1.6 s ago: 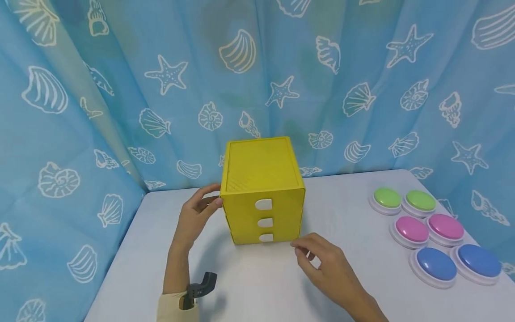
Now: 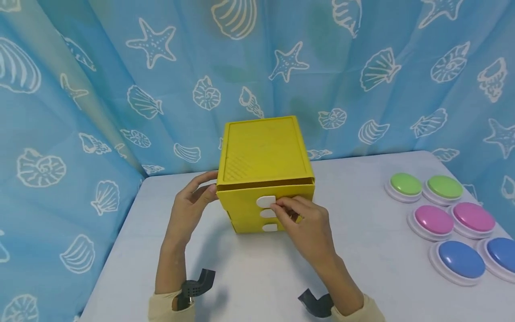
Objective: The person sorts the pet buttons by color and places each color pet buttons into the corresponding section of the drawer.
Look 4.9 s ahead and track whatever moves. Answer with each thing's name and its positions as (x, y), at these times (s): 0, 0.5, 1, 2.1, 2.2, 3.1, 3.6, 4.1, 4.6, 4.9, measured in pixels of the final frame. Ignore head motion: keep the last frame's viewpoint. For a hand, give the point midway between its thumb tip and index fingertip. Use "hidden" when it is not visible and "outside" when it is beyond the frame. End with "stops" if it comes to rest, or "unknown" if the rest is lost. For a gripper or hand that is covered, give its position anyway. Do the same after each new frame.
yellow drawer with white handle: (266, 198) (267, 200) (267, 201) (267, 207) (267, 208) (268, 211) (268, 214) (268, 216) stops
right hand: (276, 206) (278, 211) (278, 214) (280, 227) (281, 228) (281, 239) (280, 245) (282, 250) (281, 256) (283, 258)

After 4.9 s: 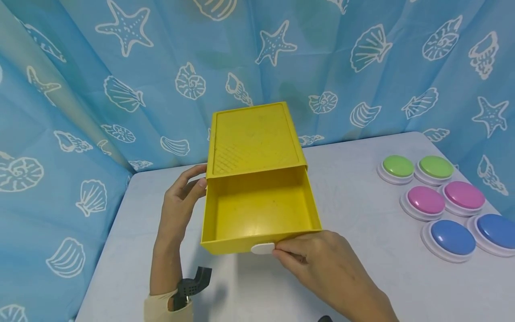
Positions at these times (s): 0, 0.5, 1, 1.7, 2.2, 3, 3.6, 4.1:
blue pet button: (451, 240) (451, 240) (451, 240) (451, 239) (454, 239) (403, 205) (335, 195) (264, 199)
right hand: (277, 252) (277, 281) (364, 234) (457, 238) (459, 241) (405, 206) (339, 197) (272, 202)

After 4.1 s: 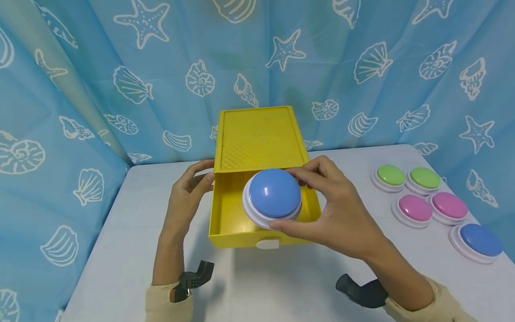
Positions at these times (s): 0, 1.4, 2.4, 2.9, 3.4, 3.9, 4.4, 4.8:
blue pet button: (273, 197) (246, 216) stops
blue pet button: (479, 241) (479, 241) (479, 240) (474, 238) (445, 222) (410, 213) (372, 205) (343, 200)
right hand: (284, 199) (397, 212) (484, 239) (478, 238) (444, 222) (407, 213) (371, 203) (344, 201)

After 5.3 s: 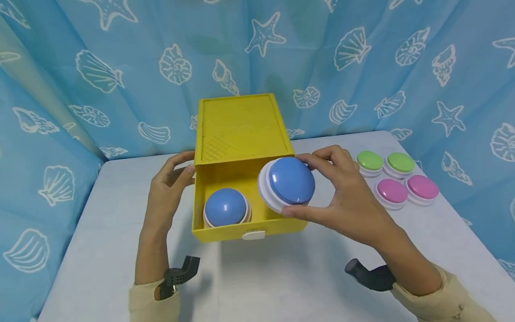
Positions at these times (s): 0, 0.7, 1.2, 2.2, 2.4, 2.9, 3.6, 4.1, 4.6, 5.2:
yellow drawer with white handle: (250, 201) (250, 201) (250, 201) (249, 198) (250, 197) (248, 193) (247, 191) (246, 186) (246, 184) (245, 179)
blue pet button: (288, 183) (274, 195) stops
right hand: (295, 186) (284, 242) (268, 239) (268, 228) (268, 224) (266, 214) (263, 209) (263, 200) (261, 194) (261, 188)

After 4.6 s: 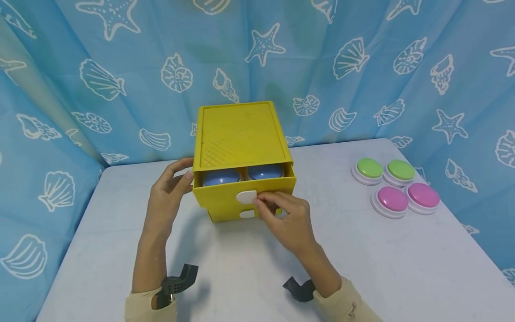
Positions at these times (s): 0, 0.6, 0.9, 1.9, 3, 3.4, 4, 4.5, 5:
yellow drawer with white handle: (245, 191) (244, 186) (244, 182) (245, 178) stops
yellow drawer with white handle: (244, 207) (244, 207) (244, 207) (245, 197) (247, 204) (249, 205) (252, 209) (251, 212) (252, 217)
right hand: (259, 202) (260, 195) (259, 192) (261, 197) (260, 212) (262, 219) (264, 229) (266, 235) (269, 245)

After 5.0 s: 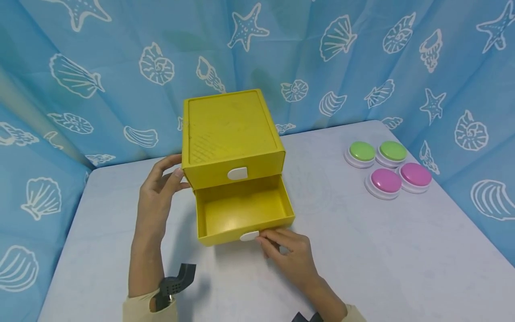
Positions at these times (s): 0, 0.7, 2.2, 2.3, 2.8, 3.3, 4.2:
yellow drawer with white handle: (244, 211) (246, 216) (244, 223) stops
pink pet button: (385, 182) (385, 182) (385, 182) (385, 182) (386, 184) (391, 185) (331, 203)
right hand: (263, 238) (266, 246) (357, 205) (372, 197) (390, 186) (392, 185) (336, 205)

